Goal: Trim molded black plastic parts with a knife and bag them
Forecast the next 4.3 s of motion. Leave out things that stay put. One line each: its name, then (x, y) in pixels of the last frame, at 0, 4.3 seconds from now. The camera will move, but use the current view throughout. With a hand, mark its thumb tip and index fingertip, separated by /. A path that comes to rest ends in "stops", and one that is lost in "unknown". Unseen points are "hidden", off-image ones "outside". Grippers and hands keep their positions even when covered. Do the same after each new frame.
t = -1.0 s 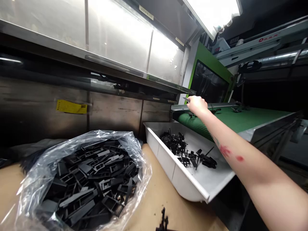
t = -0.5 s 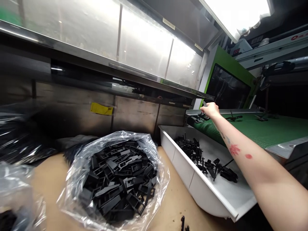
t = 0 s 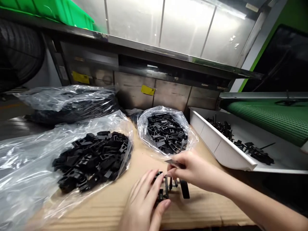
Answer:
craft knife with white handle: (176, 164) (206, 192)
left hand: (160, 198)/(165, 177) (192, 195)/(195, 188)
right hand: (170, 172)/(173, 178) (209, 197)/(208, 201)

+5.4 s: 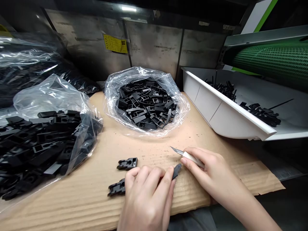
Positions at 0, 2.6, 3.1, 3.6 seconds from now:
craft knife with white handle: (190, 157) hidden hidden (212, 191)
long black plastic lever part: (176, 171) hidden hidden (187, 182)

